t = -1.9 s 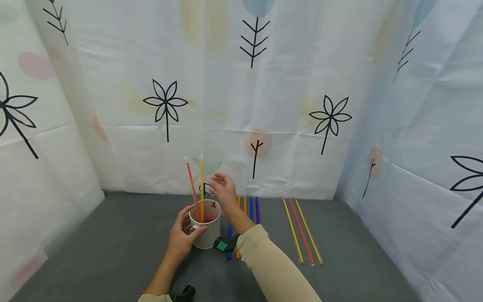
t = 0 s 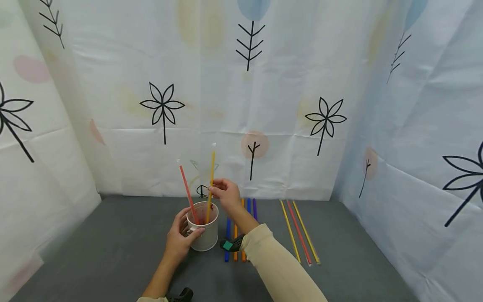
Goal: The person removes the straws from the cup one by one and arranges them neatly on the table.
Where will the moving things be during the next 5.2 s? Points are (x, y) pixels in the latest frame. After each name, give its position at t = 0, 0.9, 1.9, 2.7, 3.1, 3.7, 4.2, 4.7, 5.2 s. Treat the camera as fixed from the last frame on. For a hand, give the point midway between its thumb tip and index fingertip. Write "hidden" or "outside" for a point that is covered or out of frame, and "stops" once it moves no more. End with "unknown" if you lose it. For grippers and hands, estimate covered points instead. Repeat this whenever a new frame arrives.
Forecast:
thin yellow wrapped straw: (211, 190) (245, 172) (290, 199) (312, 212) (317, 217) (316, 225) (312, 229) stops
right hand: (208, 186) (245, 163) (288, 188) (309, 201) (313, 206) (313, 219) (314, 226) (315, 236) (315, 236)

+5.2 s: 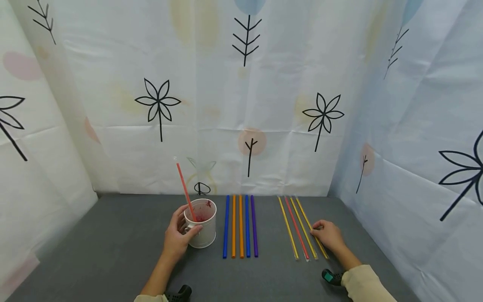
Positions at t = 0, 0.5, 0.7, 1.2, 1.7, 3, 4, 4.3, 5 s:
right hand: (313, 232) (313, 233) (313, 233) (313, 233) (313, 232) (317, 214) (257, 179) (235, 178) (205, 180)

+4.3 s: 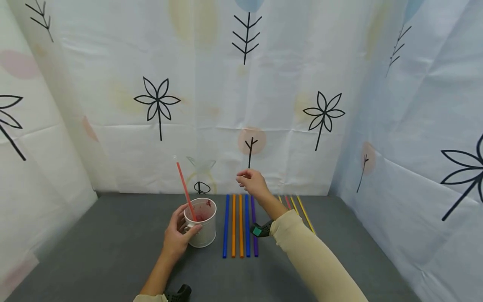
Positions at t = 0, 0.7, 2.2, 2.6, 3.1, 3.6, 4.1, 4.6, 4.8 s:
thin red wrapped straw: (187, 195) (187, 195) (201, 191) (210, 184) (218, 179) (240, 165) (264, 173) (291, 189) (300, 191)
right hand: (235, 178) (205, 180) (195, 192) (203, 183) (214, 172) (240, 155) (268, 162) (294, 180) (302, 182)

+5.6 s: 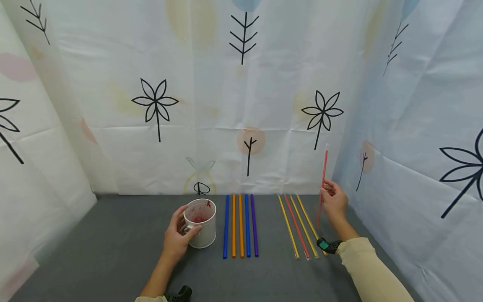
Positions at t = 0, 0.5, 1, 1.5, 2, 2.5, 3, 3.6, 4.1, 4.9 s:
thin red wrapped straw: (322, 189) (330, 196) (332, 209) (328, 220) (326, 226) (324, 227) (319, 225) stops
right hand: (323, 184) (331, 191) (331, 201) (326, 215) (325, 221) (325, 230) (319, 228) stops

